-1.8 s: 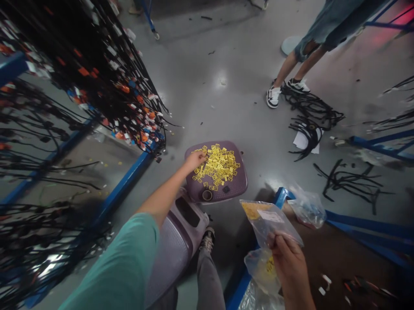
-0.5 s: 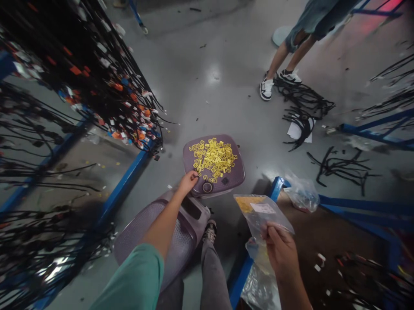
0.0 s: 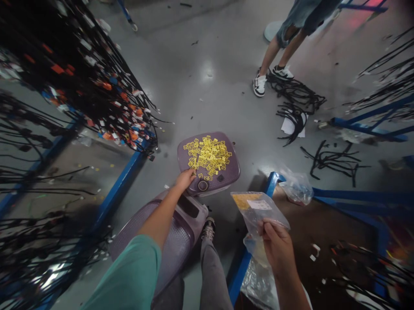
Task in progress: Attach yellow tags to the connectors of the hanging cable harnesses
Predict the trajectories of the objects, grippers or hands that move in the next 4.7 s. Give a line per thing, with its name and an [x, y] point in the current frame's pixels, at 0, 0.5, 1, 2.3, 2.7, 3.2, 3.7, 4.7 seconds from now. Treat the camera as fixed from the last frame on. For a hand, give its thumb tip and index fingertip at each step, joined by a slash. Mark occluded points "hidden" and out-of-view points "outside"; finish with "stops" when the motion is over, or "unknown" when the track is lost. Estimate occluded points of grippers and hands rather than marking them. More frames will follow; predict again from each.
clear labelled bag of yellow tags: [259, 214] [260, 216] [263, 219] [264, 220] [263, 220] [264, 220] [237, 175] [202, 158]
handful of yellow tags: hidden [193, 178] hidden [207, 163] [202, 169] [195, 178] [186, 188] hidden
left hand: [196, 177]/[196, 175] [191, 169]/[196, 178] [212, 176]/[210, 175] [213, 164]/[212, 164] [215, 171]/[214, 172] [218, 170]/[217, 172] [188, 183]/[188, 184] [197, 208]/[197, 217]
right hand: [265, 224]/[263, 221] [268, 228]/[266, 225] [271, 231]/[268, 228] [272, 232]/[268, 229] [272, 233]/[268, 230] [272, 232]/[269, 229] [242, 188]/[241, 189] [224, 192]/[220, 189]

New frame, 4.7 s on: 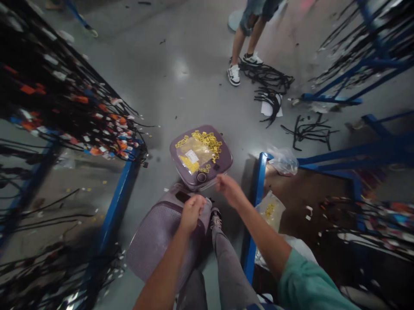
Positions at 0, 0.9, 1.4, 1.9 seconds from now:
left hand: [202, 195]/[205, 205] [263, 247]/[267, 240] [234, 228]/[237, 228] [213, 237]/[219, 234]
right hand: [223, 177]/[219, 176] [261, 208]/[263, 211] unknown

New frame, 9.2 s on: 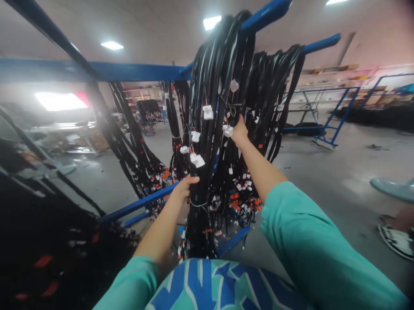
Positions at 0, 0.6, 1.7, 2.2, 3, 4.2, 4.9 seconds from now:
white string tie: [199, 205] [199, 205] [209, 187] [209, 185] [207, 155] [210, 144] [214, 146]
left hand: [200, 180]/[205, 175] [204, 166]/[208, 169] [205, 191]/[204, 189] [214, 194]/[214, 185] unknown
right hand: [222, 125]/[233, 112] [217, 192]/[213, 179] [211, 194]/[212, 184] [211, 192]/[212, 183] [210, 164]/[214, 155] [213, 153]/[207, 152] [212, 157]/[210, 152]

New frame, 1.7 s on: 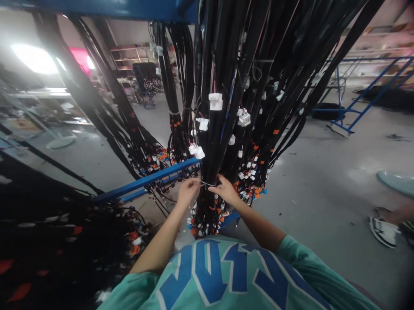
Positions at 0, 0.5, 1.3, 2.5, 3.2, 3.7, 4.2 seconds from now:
white string tie: [206, 184] [207, 184] [207, 148] [212, 134] [218, 136] [218, 134] [208, 122]
left hand: [202, 184]/[201, 180] [212, 190]/[212, 177] unknown
right hand: [209, 187]/[210, 174] [209, 187]/[211, 175] [210, 155]/[216, 143] [215, 142]/[207, 138] [213, 147]/[211, 139] [214, 143]/[213, 135] [207, 134]/[207, 132]

